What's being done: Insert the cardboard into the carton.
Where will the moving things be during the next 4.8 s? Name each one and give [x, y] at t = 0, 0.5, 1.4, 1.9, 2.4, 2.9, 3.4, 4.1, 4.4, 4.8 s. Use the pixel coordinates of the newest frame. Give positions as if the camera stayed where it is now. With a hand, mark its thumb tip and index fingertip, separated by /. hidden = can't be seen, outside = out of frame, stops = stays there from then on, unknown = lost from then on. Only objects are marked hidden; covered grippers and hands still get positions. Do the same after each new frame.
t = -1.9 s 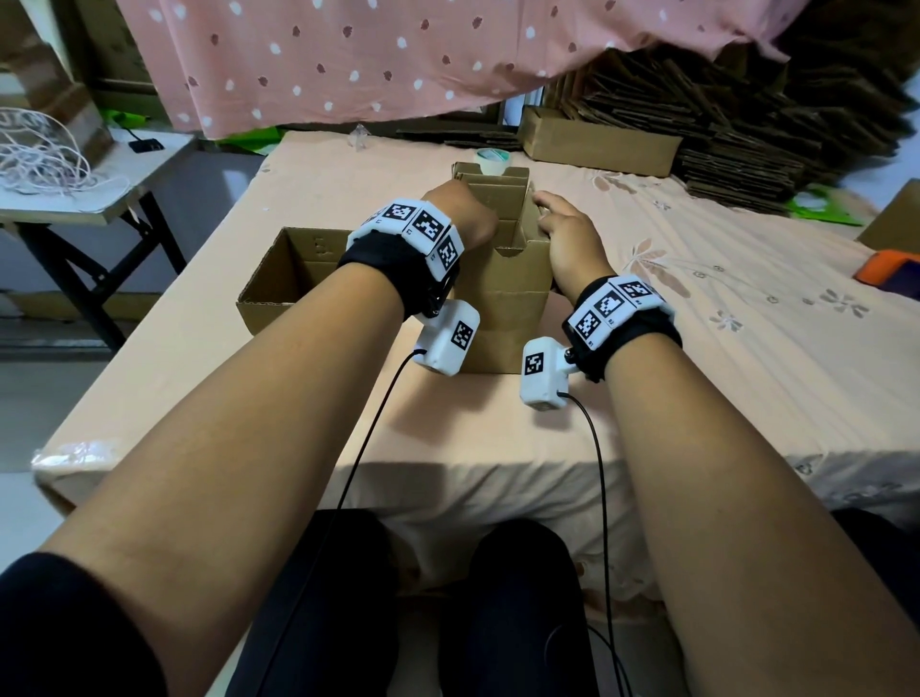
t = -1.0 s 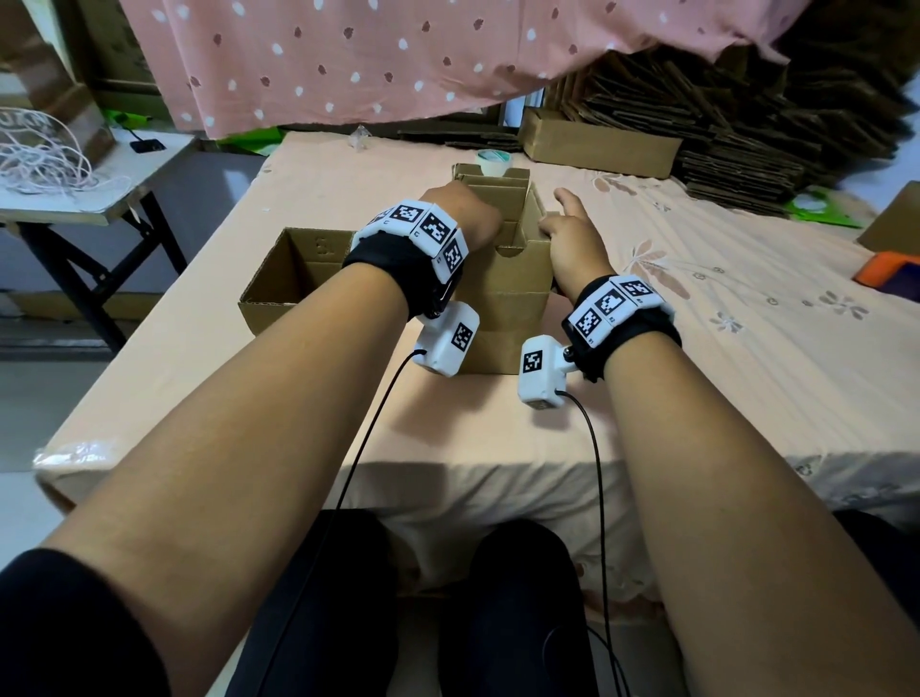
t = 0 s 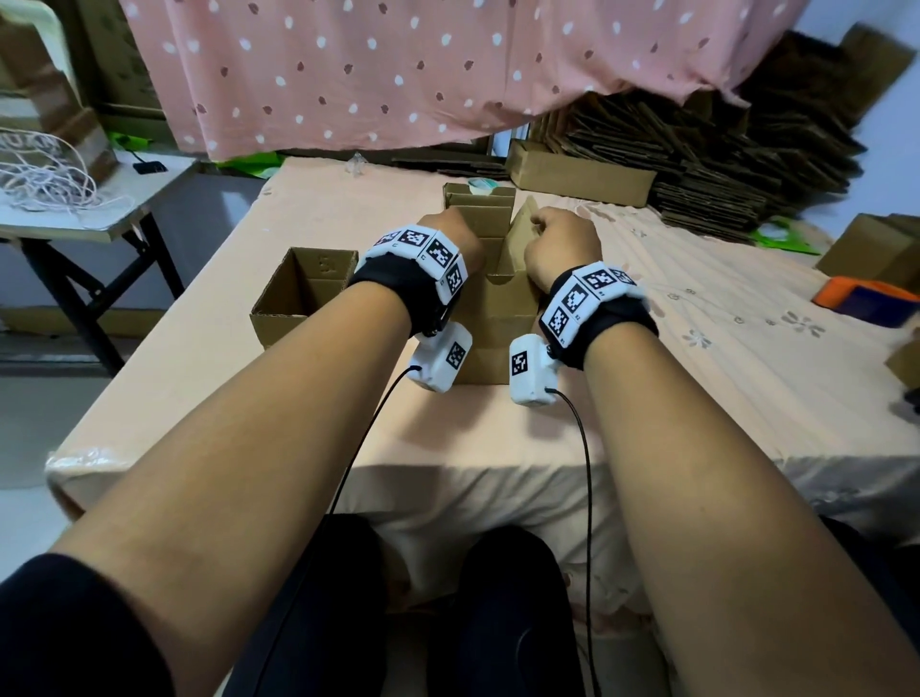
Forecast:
smaller open cardboard box insert: [305, 295] [305, 295] [305, 295] [305, 295] [305, 295] [305, 295] [305, 295] [313, 329] [316, 315] [367, 181]
left hand: [469, 248]/[467, 242] [461, 238]/[455, 241] [468, 243]/[462, 243] [467, 234]/[459, 238] [465, 243]/[456, 246] [484, 255]/[475, 245] [467, 244]/[410, 180] [376, 347]/[322, 324] [308, 318]/[311, 300] [353, 204]/[373, 208]
right hand: [547, 236]/[534, 214] [509, 237]/[511, 230] [516, 248]/[509, 256] [515, 240]/[516, 249] [519, 241]/[518, 253] [509, 246]/[510, 244] [498, 249]/[505, 246] [510, 271]/[518, 275] [513, 255]/[525, 266] [509, 255]/[521, 261]

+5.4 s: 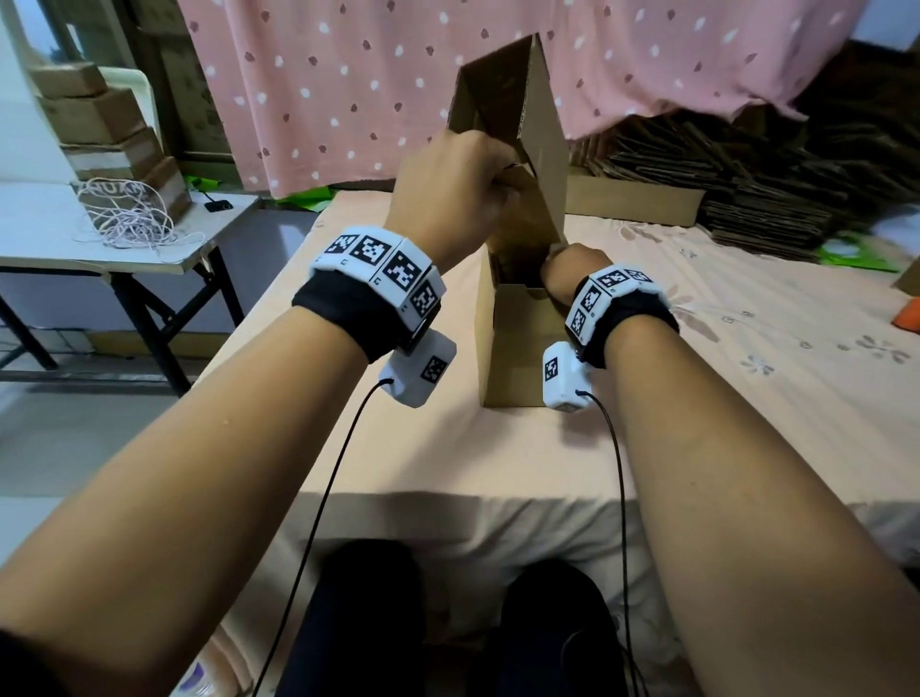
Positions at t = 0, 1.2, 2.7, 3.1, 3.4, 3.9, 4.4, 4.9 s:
large brown cardboard carton: [517, 331] [528, 332] [528, 330] [532, 318] stops
smaller open cardboard box insert: [515, 158] [518, 209] [542, 239] [536, 241] [539, 238] stops
left hand: [506, 178]/[516, 177] [523, 238]/[528, 230] [572, 253]/[558, 220] [499, 162]/[483, 152] [505, 188]/[526, 202] [520, 201]/[512, 184] [541, 179]/[554, 203] [538, 172]/[559, 200]
right hand: [558, 267]/[562, 270] [568, 313]/[548, 243] [577, 247]/[556, 270] [603, 189]/[595, 192] [577, 163]/[557, 197] [579, 189]/[560, 200] [567, 195]/[554, 200] [569, 205]/[565, 196]

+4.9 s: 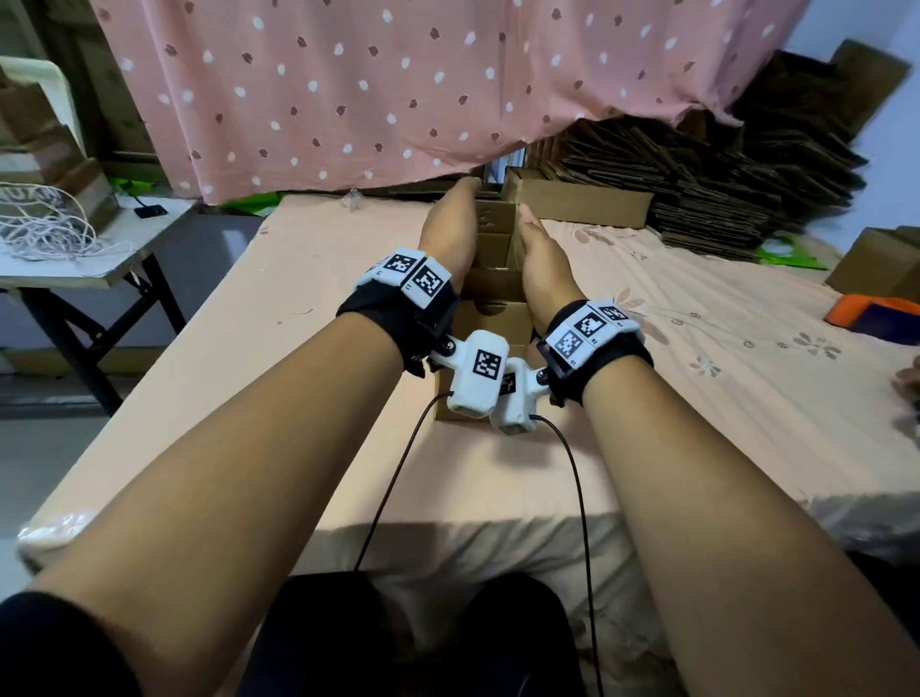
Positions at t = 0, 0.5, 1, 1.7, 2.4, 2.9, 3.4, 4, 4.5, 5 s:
large brown cardboard carton: [489, 328] [489, 328] [489, 328] [489, 328] [488, 329] [488, 328] [488, 329] [485, 329] [461, 316] [446, 319]
smaller open cardboard box insert: [493, 253] [497, 253] [486, 252] [486, 256] [482, 270] [480, 275] [479, 278] [469, 277] stops
left hand: [483, 183]/[506, 211] [483, 203]/[492, 220] [464, 239]/[488, 216] [462, 238]/[490, 229] [447, 268]/[477, 241] [447, 274]/[465, 239] [449, 273]/[461, 237] [439, 253]/[423, 253] [463, 245]/[472, 267] [421, 248]/[442, 266]
right hand: [518, 216]/[515, 205] [521, 235]/[517, 210] [520, 238]/[514, 210] [522, 248]/[516, 222] [519, 271]/[527, 239] [518, 282]/[525, 247] [515, 282]/[516, 248] [531, 259]/[534, 271] [488, 253]/[492, 259] [475, 243]/[478, 251]

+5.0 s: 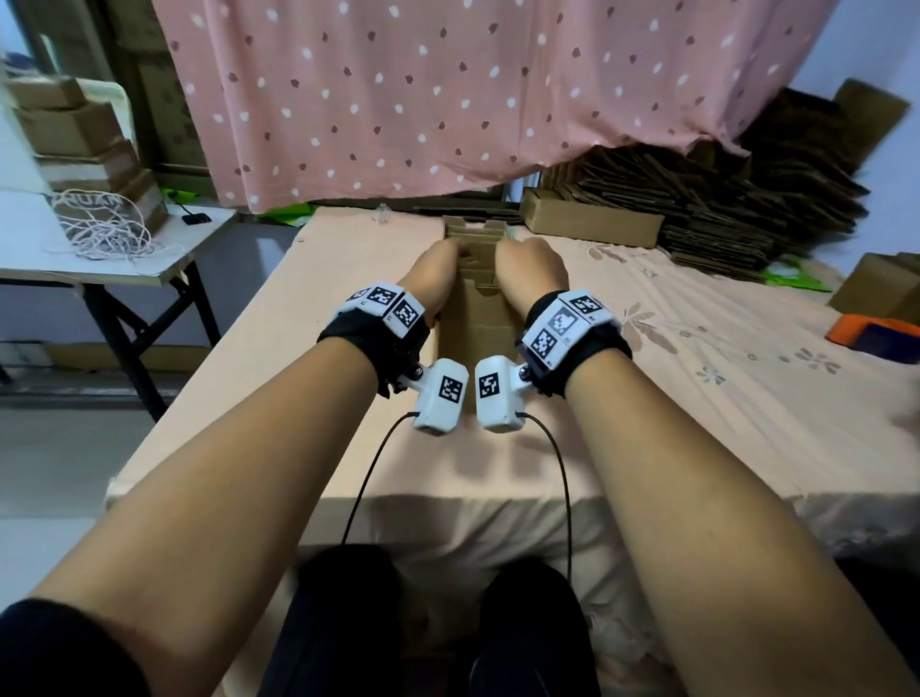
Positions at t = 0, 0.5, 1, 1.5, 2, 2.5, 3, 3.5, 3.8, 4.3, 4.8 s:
large brown cardboard carton: [477, 316] [471, 318] [481, 337] [473, 333] [468, 336] [465, 334] [463, 338] [462, 338] [454, 345] [465, 339] [464, 344]
smaller open cardboard box insert: [477, 263] [477, 263] [478, 289] [474, 285] [475, 286] [477, 285] [468, 290] [463, 289] [460, 295] [473, 292] [471, 297]
left hand: [460, 253]/[478, 269] [457, 269]/[475, 288] [466, 288]/[490, 315] [440, 246]/[466, 286] [401, 271]/[418, 298] [442, 252]/[417, 261] [414, 291]/[420, 241] [411, 257]/[424, 283] [368, 265]/[399, 309] [427, 297]/[471, 310] [409, 281]/[426, 286]
right hand: [507, 250]/[508, 258] [510, 245]/[507, 261] [517, 264]/[498, 293] [510, 282]/[495, 292] [502, 301]/[503, 295] [512, 284]/[518, 292] [545, 267]/[575, 264] [553, 284]/[550, 295] [563, 268]/[574, 296] [512, 280]/[482, 296] [512, 281]/[493, 291]

